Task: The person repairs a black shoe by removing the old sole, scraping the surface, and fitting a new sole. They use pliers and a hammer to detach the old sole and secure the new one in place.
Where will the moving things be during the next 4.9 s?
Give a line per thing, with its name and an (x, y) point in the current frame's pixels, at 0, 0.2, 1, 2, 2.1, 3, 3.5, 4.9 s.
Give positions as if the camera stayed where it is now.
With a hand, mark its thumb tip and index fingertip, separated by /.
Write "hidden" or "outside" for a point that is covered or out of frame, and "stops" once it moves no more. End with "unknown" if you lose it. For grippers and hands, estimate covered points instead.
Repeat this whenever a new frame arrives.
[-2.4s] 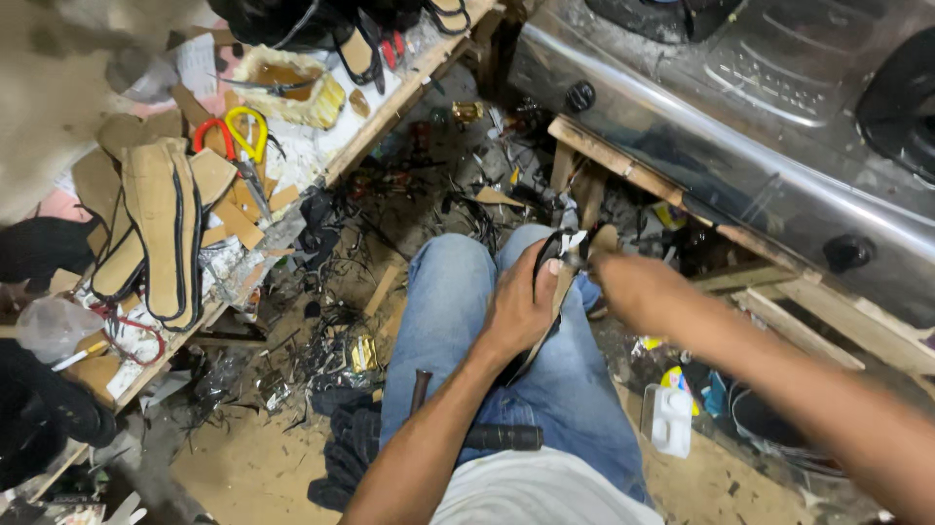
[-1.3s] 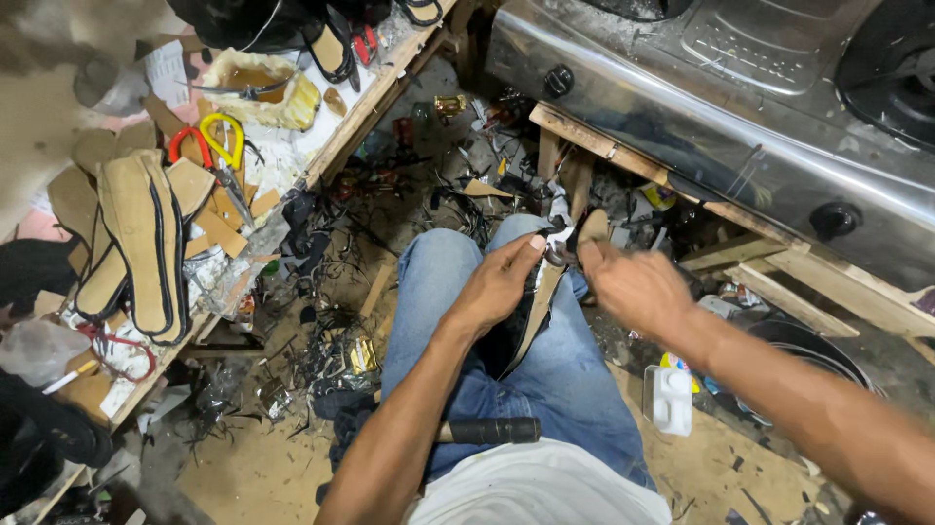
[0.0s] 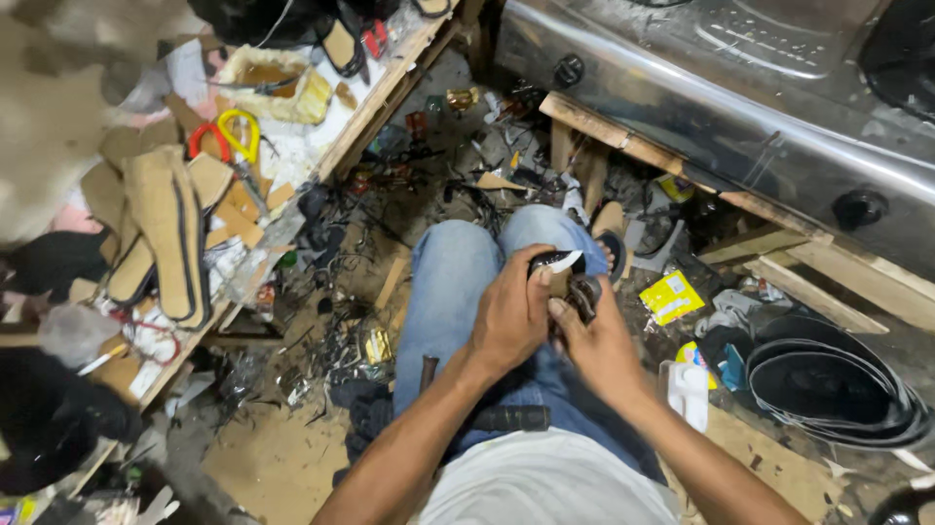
black shoe with tan sole on a last: (552, 280) (480, 271) (426, 261) (471, 312) (466, 310) (421, 282) (391, 292) (400, 295)
metal pincer pliers: (581, 299) (540, 278) (588, 283) (599, 311) (576, 288) (473, 298) (454, 304) (463, 303)
left hand: (544, 266)/(546, 247) (474, 287)/(467, 239) (444, 273)/(423, 228) (532, 334)/(504, 286) (520, 331)/(493, 283) (430, 306)/(425, 252) (398, 288)/(408, 265) (411, 309)/(408, 258)
right hand: (558, 297)/(567, 284) (504, 286)/(526, 269) (554, 290)/(535, 256) (547, 322)/(544, 332) (543, 324)/(551, 339) (509, 328)/(505, 294) (507, 317)/(477, 282) (469, 335)/(489, 315)

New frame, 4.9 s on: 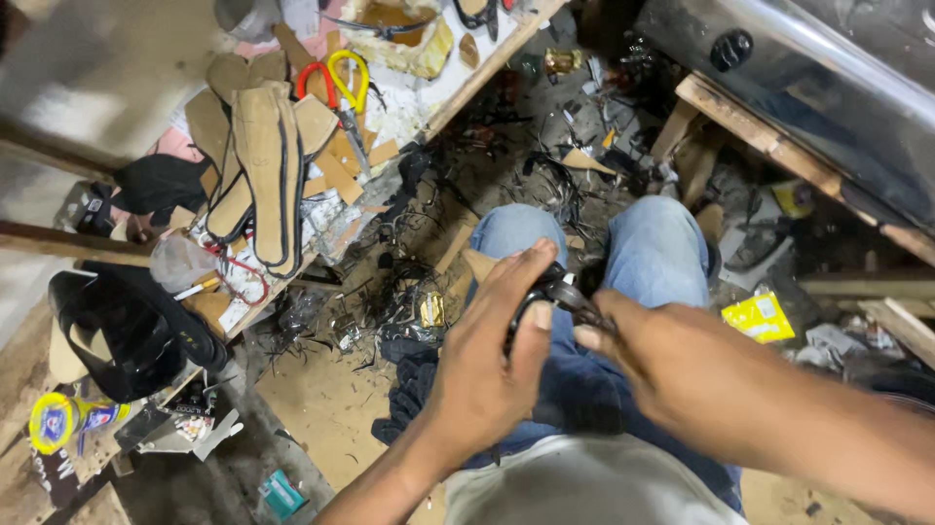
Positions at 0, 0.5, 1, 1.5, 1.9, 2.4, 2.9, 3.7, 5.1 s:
black shoe with tan sole on a last: (526, 292) (501, 297) (485, 287) (502, 296) (489, 305) (479, 313) (496, 260) (521, 236) (525, 228)
metal pincer pliers: (580, 306) (559, 312) (527, 299) (560, 312) (552, 317) (532, 340) (505, 304) (527, 309) (616, 346)
left hand: (535, 309)/(540, 252) (516, 309)/(520, 268) (498, 282)/(512, 255) (522, 307)/(517, 258) (509, 309)/(510, 267) (489, 328)/(490, 281) (472, 287)/(469, 260) (501, 305)/(480, 268) (494, 268)/(481, 233)
right hand: (586, 345)/(603, 323) (601, 344)/(575, 305) (540, 314)/(539, 293) (567, 338)/(571, 329) (563, 345)/(564, 346) (541, 360)/(525, 352) (530, 333)/(518, 319) (519, 326)/(530, 345) (615, 373)/(632, 344)

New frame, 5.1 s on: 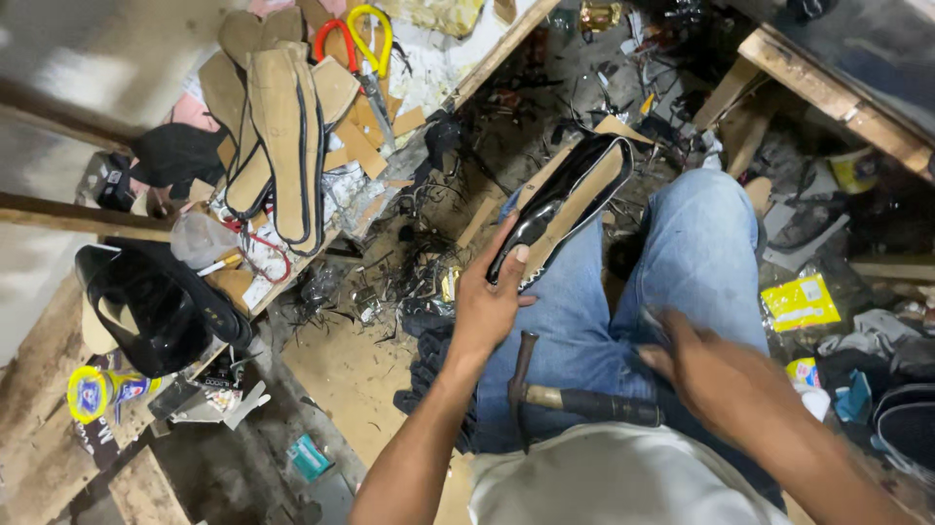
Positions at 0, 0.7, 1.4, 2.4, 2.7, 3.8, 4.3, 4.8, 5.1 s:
black shoe with tan sole on a last: (564, 201) (671, 240) (651, 260) (653, 274) (615, 202) (577, 229) (550, 228) (532, 235) (533, 229)
metal pincer pliers: (657, 330) (736, 422) stops
hammer with black grip: (573, 401) (583, 407) outside (734, 293) (800, 265) (706, 318) (707, 308) (628, 289) (663, 318)
left hand: (529, 244)/(515, 206) (711, 181)/(687, 134) (635, 165)/(628, 185) (636, 181)/(634, 181) (591, 163)/(595, 121) (522, 156)/(594, 159) (473, 159)/(541, 145) (441, 180)/(507, 163) (441, 171)/(510, 152)
right hand: (653, 357)/(672, 326) (580, 410)/(581, 389) (775, 304)/(734, 308) (722, 286)/(699, 298) (763, 300)/(727, 295) (732, 324)/(693, 313) (690, 309)/(639, 306) (646, 302)/(603, 325) (656, 315)/(612, 342)

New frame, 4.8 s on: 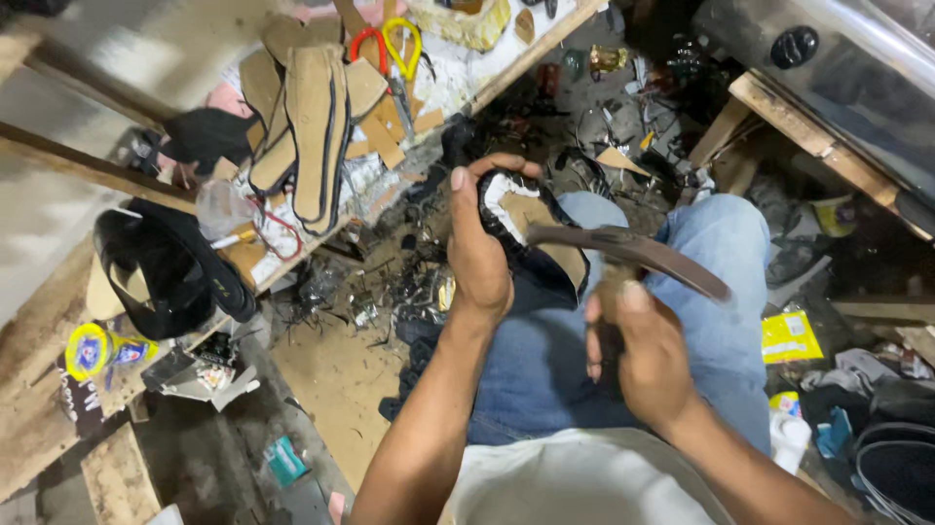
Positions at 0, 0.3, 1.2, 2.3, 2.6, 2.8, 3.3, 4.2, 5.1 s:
black shoe with tan sole on a last: (533, 233) (535, 229) (618, 269) (472, 239) (538, 266) (589, 271) (597, 257) (560, 267) (620, 233)
hammer with black grip: (617, 284) (647, 303) (802, 400) (563, 404) (572, 420) stops
left hand: (456, 175)/(517, 167) (457, 168)/(520, 158) (663, 276)/(653, 225) (342, 180)/(418, 166) (387, 211)/(451, 194) (548, 320)/(508, 219) (574, 303)/(595, 224) (557, 247)/(546, 214) (531, 207)/(571, 192)
right hand: (634, 308)/(592, 331) (641, 315)/(600, 341) (814, 395)/(774, 384) (583, 397)/(588, 332) (626, 320)/(633, 270) (647, 336)/(631, 267) (650, 317)/(604, 247) (603, 221)/(613, 180) (680, 237)/(594, 253)

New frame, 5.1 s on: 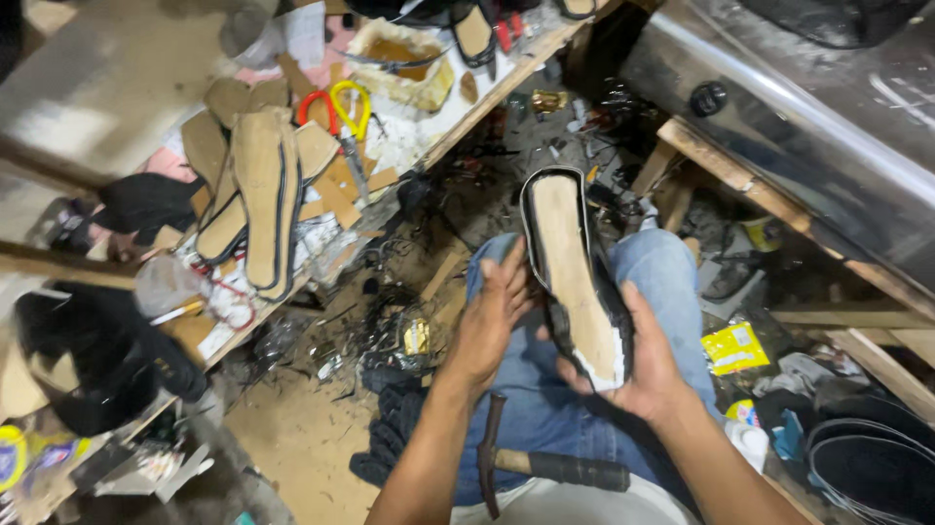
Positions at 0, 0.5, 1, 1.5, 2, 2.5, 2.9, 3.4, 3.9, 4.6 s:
black shoe with tan sole on a last: (573, 277) outside outside (595, 287) (477, 295) (489, 286) (505, 292) (483, 297) (499, 300) (488, 288)
left hand: (486, 262)/(524, 239) (525, 294)/(535, 282) (527, 300)/(539, 290) (540, 319)/(485, 213) (463, 334)/(445, 282) (491, 315)/(479, 289) (500, 305)/(461, 235) (467, 301)/(423, 244) (477, 298)/(443, 239) (532, 332)/(423, 264)
right hand: (627, 278)/(550, 298) (865, 12)/outside (810, 35)/outside (644, 251)/(611, 278) (500, 338)/(499, 285) (510, 310)/(515, 298) (510, 310)/(511, 276) (537, 324)/(533, 302) (537, 314)/(532, 274) (530, 295)/(523, 275)

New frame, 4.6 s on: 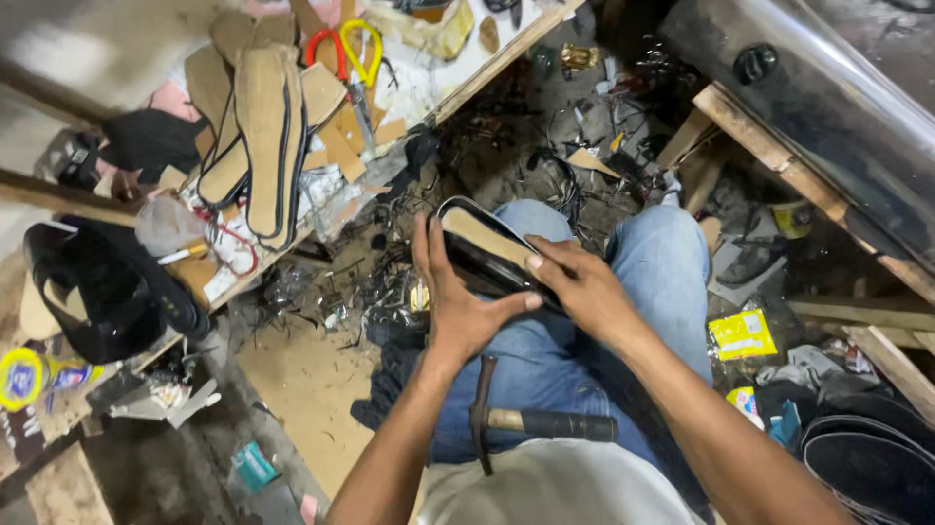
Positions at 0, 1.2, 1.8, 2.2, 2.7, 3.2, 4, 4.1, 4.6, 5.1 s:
black shoe with tan sole on a last: (494, 254) (509, 267) (514, 273) (525, 291) (519, 269) (516, 258) (551, 284) (547, 283) (504, 273) (510, 273)
metal pincer pliers: hidden hidden (662, 380) (560, 286) (545, 270) (439, 83) hidden hidden hidden (675, 459)
left hand: (535, 301)/(429, 223) (475, 306)/(445, 227) (495, 317)/(485, 247) (525, 330)/(527, 264) (502, 312)/(489, 245) (500, 299)/(462, 228) (520, 232)/(512, 183) (544, 246)/(540, 189) (499, 239)/(444, 182) (521, 229)/(461, 172)
right hand: (537, 264)/(531, 242) (614, 396)/(620, 383) (642, 400)/(662, 402) (606, 300)/(584, 260) (558, 287)/(556, 272) (475, 104)/(456, 39) (646, 396)/(666, 352) (576, 339)/(606, 261) (521, 284)/(520, 229) (518, 299)/(530, 234)

